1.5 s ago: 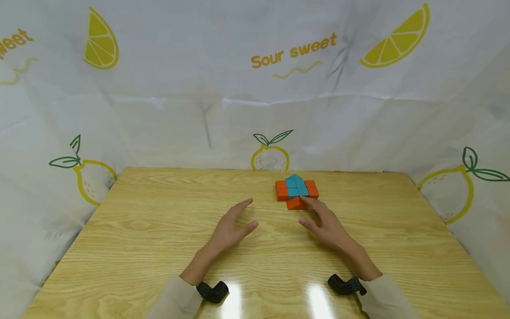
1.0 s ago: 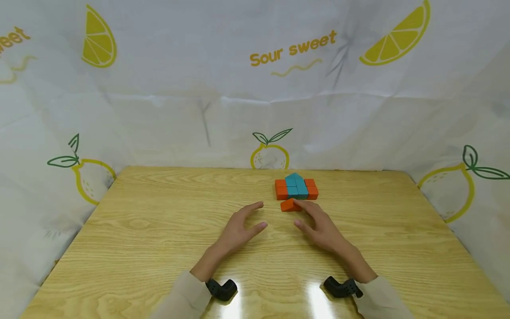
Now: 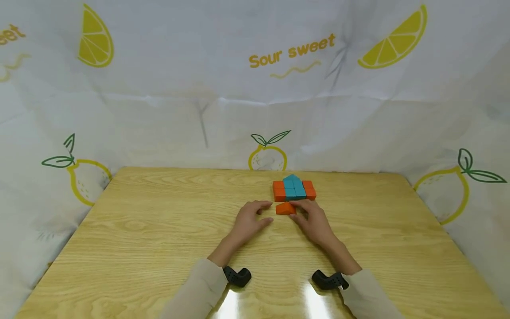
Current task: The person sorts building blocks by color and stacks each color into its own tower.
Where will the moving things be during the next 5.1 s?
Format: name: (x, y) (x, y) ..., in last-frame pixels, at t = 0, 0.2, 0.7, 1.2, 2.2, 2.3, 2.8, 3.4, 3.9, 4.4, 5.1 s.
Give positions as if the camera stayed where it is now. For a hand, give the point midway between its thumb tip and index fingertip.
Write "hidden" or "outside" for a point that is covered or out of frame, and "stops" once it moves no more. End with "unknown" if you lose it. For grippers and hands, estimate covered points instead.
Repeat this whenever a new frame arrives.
orange triangular block: (285, 209) (283, 210) (277, 213) (268, 213) (249, 212) (246, 212) (229, 210) (219, 209) stops
left hand: (277, 212) (278, 215) (278, 215) (270, 215) (251, 214) (247, 213) (230, 212) (220, 211) (217, 209) (225, 208) (261, 216)
right hand: (296, 210) (296, 212) (287, 215) (278, 216) (257, 214) (254, 213) (237, 211) (227, 211) (232, 209) (260, 208) (283, 198)

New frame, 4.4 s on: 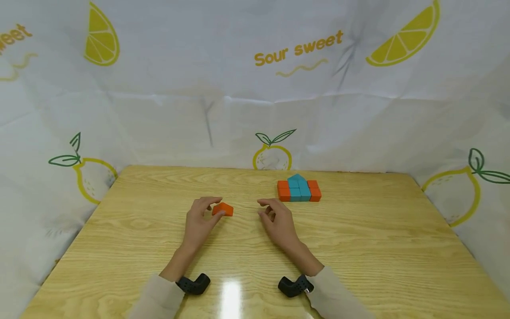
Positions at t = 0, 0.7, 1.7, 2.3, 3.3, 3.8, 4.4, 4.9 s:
orange cube block: (284, 195) (284, 196) (280, 199) (279, 201) (277, 205) (276, 205) (265, 212) (251, 219)
left hand: (229, 208) (265, 215) (276, 210) (280, 203) (280, 204) (279, 205) (268, 213) (254, 220)
right hand: (264, 207) (287, 198) (289, 198) (286, 201) (285, 206) (284, 207) (273, 214) (259, 221)

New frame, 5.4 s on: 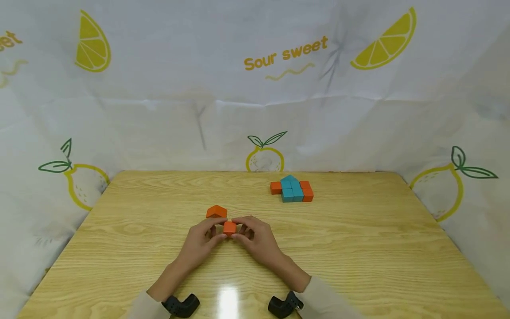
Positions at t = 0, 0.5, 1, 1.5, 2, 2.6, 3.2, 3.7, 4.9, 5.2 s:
orange cube block: (229, 229) (221, 235) stops
orange cube block: (276, 188) (276, 188) (276, 188) (276, 188) (276, 188) (275, 185) (270, 190) (269, 193) (266, 195) (266, 195)
left hand: (232, 230) (224, 237) stops
right hand: (237, 230) (228, 236) (228, 237) (239, 223) (263, 202) (274, 193) (273, 195) (277, 196) (274, 195) (272, 196)

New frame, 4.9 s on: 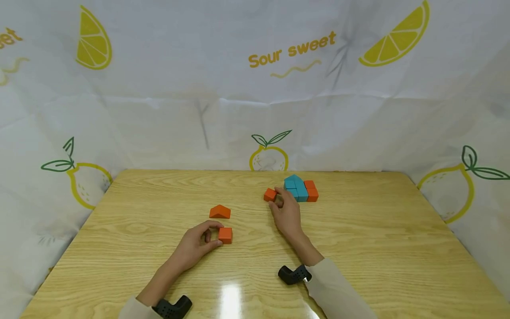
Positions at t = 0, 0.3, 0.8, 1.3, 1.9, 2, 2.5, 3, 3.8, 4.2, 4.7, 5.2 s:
orange cube block: (270, 195) (270, 195) (268, 197) (260, 203) (248, 218) (246, 220) (238, 231) (237, 233) stops
right hand: (278, 195) (276, 196) (275, 197) (267, 204) (255, 219) (254, 221) (246, 231) (244, 233) stops

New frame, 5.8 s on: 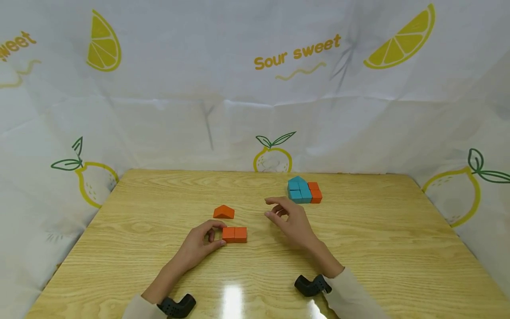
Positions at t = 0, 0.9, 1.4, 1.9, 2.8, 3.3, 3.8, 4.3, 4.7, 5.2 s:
orange cube block: (316, 197) (316, 197) (316, 195) (316, 195) (317, 198) (317, 200) (319, 197) (312, 194) (299, 195) (284, 199)
right hand: (273, 208) (319, 190) (321, 195) (322, 196) (324, 199) (326, 199) (327, 195) (320, 193) (308, 195) (292, 199)

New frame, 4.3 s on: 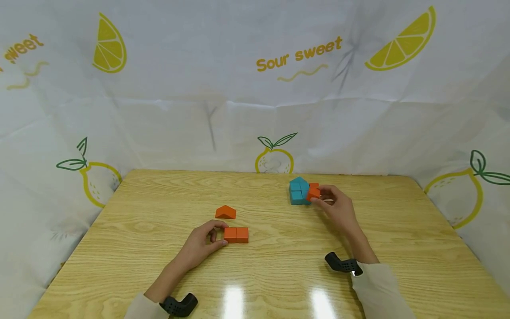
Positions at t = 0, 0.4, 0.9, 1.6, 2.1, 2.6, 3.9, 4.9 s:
orange cube block: (313, 195) (301, 196) (286, 200) (266, 206) (251, 215) (242, 224) (229, 228) (229, 228)
right hand: (322, 194) (309, 196) (293, 200) (273, 207) (258, 215) (247, 225) (235, 229) (235, 230)

